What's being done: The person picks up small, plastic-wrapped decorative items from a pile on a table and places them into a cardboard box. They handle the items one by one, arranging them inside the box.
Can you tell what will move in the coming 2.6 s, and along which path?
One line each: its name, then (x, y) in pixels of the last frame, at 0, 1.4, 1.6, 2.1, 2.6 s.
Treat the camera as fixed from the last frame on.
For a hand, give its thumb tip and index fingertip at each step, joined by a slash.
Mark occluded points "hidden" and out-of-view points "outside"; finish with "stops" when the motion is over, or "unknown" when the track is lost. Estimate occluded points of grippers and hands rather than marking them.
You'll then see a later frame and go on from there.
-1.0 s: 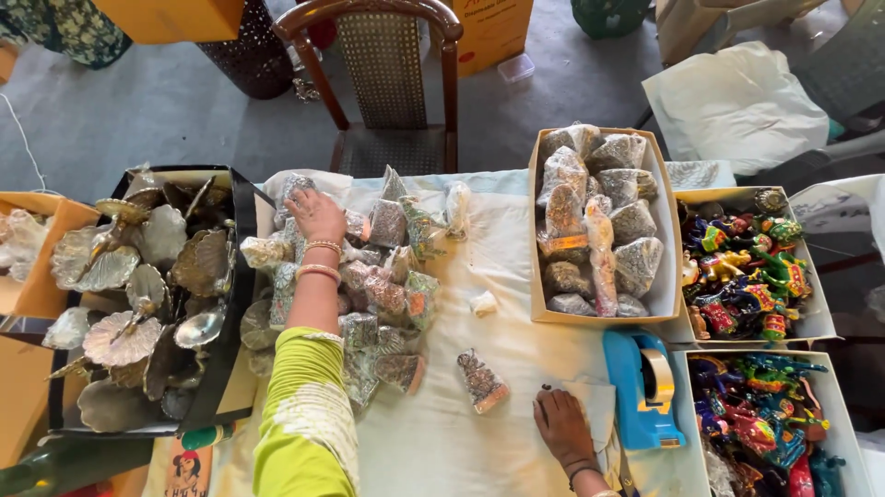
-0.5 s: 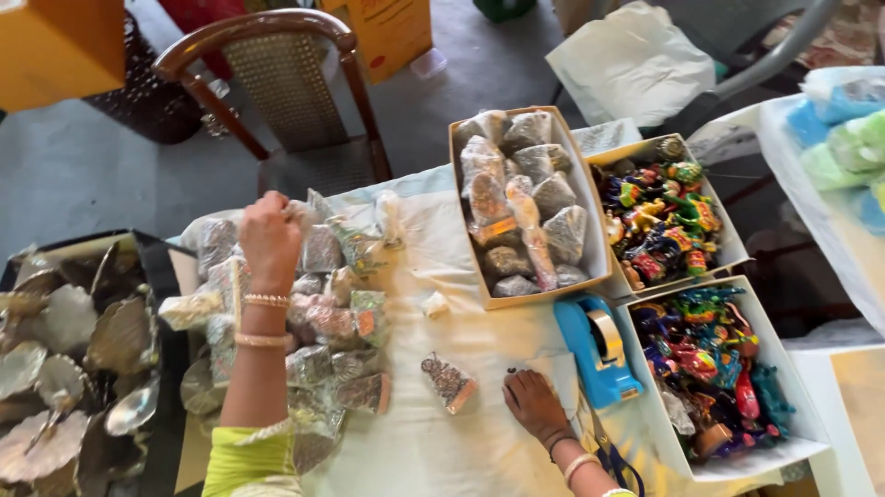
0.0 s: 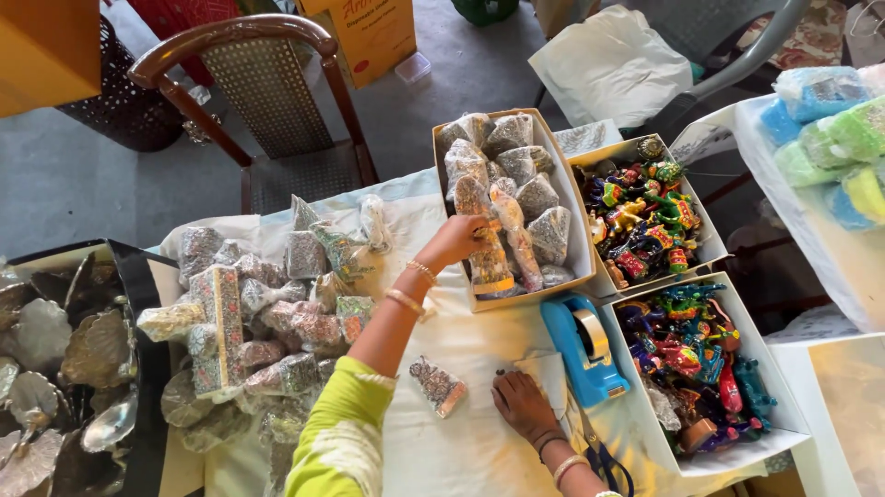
left hand: (488, 246)/(488, 228) (253, 291)/(255, 266) (213, 266)/(218, 257) (196, 246)/(186, 232) (200, 264)/(179, 251)

